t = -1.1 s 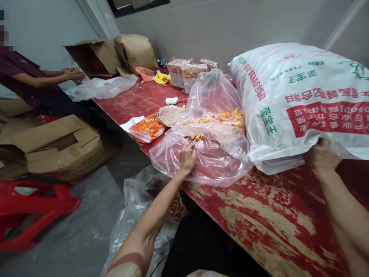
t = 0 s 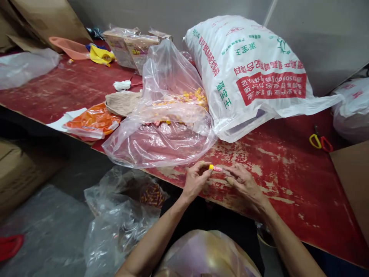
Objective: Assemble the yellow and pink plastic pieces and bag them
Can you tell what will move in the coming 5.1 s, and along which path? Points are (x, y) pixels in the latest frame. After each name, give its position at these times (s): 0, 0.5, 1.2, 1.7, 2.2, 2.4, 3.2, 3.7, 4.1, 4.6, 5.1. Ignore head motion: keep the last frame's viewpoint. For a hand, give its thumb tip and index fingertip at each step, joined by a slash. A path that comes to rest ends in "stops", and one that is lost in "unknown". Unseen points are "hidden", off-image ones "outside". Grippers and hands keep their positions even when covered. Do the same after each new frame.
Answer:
yellow and pink plastic plug: (214, 168) (217, 175) (230, 188) (242, 187) (183, 188) (139, 203) hidden hidden hidden hidden hidden
clear plastic tube: (228, 172) (234, 178) (237, 190) (214, 189) (193, 188) (144, 197) hidden hidden hidden hidden hidden
yellow and pink plastic plug: hidden hidden hidden hidden hidden hidden hidden (210, 166) (208, 170) (212, 175) (220, 182)
clear plastic tube: hidden hidden hidden hidden hidden hidden (239, 165) (225, 167) (233, 169) (230, 176) (227, 186)
left hand: (214, 169)/(213, 165) (218, 177)/(216, 174) (227, 195)/(236, 188) (221, 180)/(226, 178) (187, 182)/(188, 180) (149, 197)/(149, 194) (167, 121)/(167, 121) (208, 167)/(208, 163) (206, 171)/(205, 167) (212, 177)/(209, 173) (217, 183)/(220, 179)
right hand: (227, 177)/(221, 168) (234, 180)/(234, 174) (233, 190)/(227, 188) (249, 190)/(246, 191) (223, 165)/(219, 160) (240, 129)/(248, 122) (236, 166)/(238, 162) (227, 169)/(227, 164) (238, 171)/(234, 164) (229, 178)/(236, 174) (222, 187)/(218, 182)

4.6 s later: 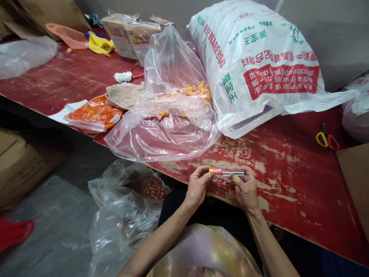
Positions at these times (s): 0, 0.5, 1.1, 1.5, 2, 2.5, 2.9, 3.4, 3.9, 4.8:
yellow and pink plastic plug: (215, 171) (223, 178) (236, 181) (213, 179) (143, 192) hidden hidden hidden hidden hidden
clear plastic tube: (233, 173) (229, 182) (223, 182) (218, 181) hidden hidden hidden hidden hidden hidden
yellow and pink plastic plug: hidden hidden hidden hidden hidden hidden hidden (166, 122) (216, 162) hidden
left hand: (214, 173)/(211, 169) (220, 180)/(223, 176) (216, 176)/(220, 172) (212, 178)/(217, 176) (142, 189)/(140, 187) (161, 120)/(164, 118) (162, 115)/(162, 114) (166, 121)/(168, 120) (217, 161)/(220, 161) (222, 174)/(227, 171)
right hand: (233, 175)/(239, 170) (224, 183)/(221, 178) (239, 182)/(237, 184) (214, 184)/(210, 181) unknown

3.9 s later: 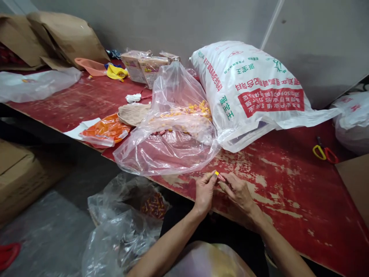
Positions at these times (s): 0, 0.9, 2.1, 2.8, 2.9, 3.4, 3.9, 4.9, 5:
yellow and pink plastic plug: hidden hidden hidden (208, 164) (211, 170) (218, 184) (230, 192) (195, 194) (169, 200)
clear plastic tube: hidden hidden hidden (230, 172) (228, 176) (237, 184) (238, 197) (202, 195) (179, 199)
left hand: (218, 173)/(221, 174) (224, 187)/(229, 185) (171, 133)/(172, 131) (206, 166)/(207, 163) (211, 172)/(211, 167) (217, 185)/(213, 180) (227, 198)/(235, 190) (195, 191)/(197, 191) (173, 197)/(173, 197)
right hand: (222, 182)/(219, 176) (254, 198)/(254, 201) (234, 135)/(239, 134) (227, 174)/(223, 169) (226, 179)/(223, 174) (234, 186)/(237, 179) (233, 195)/(231, 191) (225, 179)/(220, 178) (239, 154)/(237, 152)

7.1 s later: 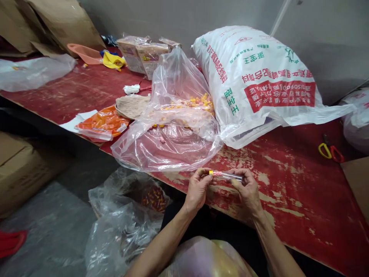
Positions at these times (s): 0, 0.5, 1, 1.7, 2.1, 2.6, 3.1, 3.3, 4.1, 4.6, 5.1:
yellow and pink plastic plug: (214, 173) (227, 188) (241, 195) (192, 175) (178, 163) (132, 197) hidden hidden hidden hidden hidden
clear plastic tube: (232, 176) (234, 191) (217, 183) (195, 172) (182, 160) hidden hidden hidden hidden hidden hidden
yellow and pink plastic plug: hidden hidden hidden hidden hidden hidden hidden (183, 129) (220, 172) (242, 191) (238, 190)
clear plastic tube: hidden hidden hidden hidden hidden hidden (242, 140) (240, 142) (229, 176) hidden hidden
left hand: (214, 176)/(211, 172) (225, 198)/(232, 186) (219, 186)/(225, 180) (191, 173)/(192, 173) (179, 164)/(177, 160) (135, 196)/(134, 192) (181, 130)/(185, 130) (184, 128)/(187, 130) (218, 172)/(221, 171) (232, 194)/(234, 197) (221, 176)/(226, 174)
right hand: (232, 179)/(236, 175) (231, 192)/(228, 188) (241, 197)/(243, 201) (230, 161)/(227, 159) (231, 157)/(229, 155) (234, 129)/(239, 122) (235, 140)/(238, 137) (237, 143)/(239, 139) (227, 178)/(225, 171) (242, 194)/(240, 194) (240, 193)/(236, 193)

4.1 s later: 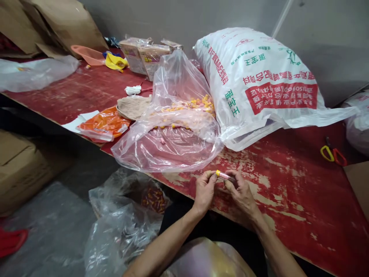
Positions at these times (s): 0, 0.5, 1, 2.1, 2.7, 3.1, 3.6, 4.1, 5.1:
yellow and pink plastic plug: (220, 174) (242, 193) (238, 193) hidden hidden hidden hidden hidden hidden
yellow and pink plastic plug: hidden hidden hidden hidden (204, 154) (223, 180) (243, 199) (233, 197) hidden
clear plastic tube: hidden hidden hidden hidden (236, 169) (231, 185) hidden hidden hidden
left hand: (218, 174)/(221, 173) (232, 196)/(234, 199) (221, 178)/(226, 176) (168, 133)/(170, 133) (200, 151)/(199, 154) (220, 180)/(224, 178) (227, 193)/(232, 184) (222, 187)/(226, 182) (162, 132)/(163, 131)
right hand: (227, 180)/(225, 173) (242, 196)/(241, 197) (240, 196)/(237, 195) (249, 138)/(251, 138) (233, 171)/(230, 165) (229, 187)/(224, 180) (244, 199)/(246, 201) (235, 198)/(235, 201) (242, 136)/(243, 136)

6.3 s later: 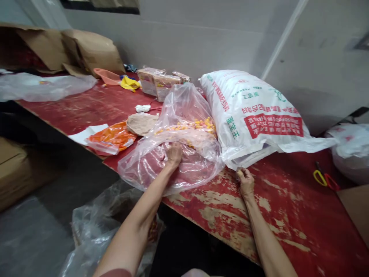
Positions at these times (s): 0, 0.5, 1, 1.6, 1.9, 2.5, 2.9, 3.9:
yellow and pink plastic plug: hidden (221, 190) (233, 213) (230, 218) (228, 221) hidden hidden hidden
clear plastic tube: hidden (234, 194) (239, 216) hidden hidden hidden hidden hidden
left hand: (181, 147)/(182, 146) (223, 190)/(220, 187) (231, 213)/(237, 211) (208, 186)/(214, 189) (221, 213)/(222, 211) (150, 214)/(149, 209) (187, 151)/(190, 150) (189, 142)/(185, 141)

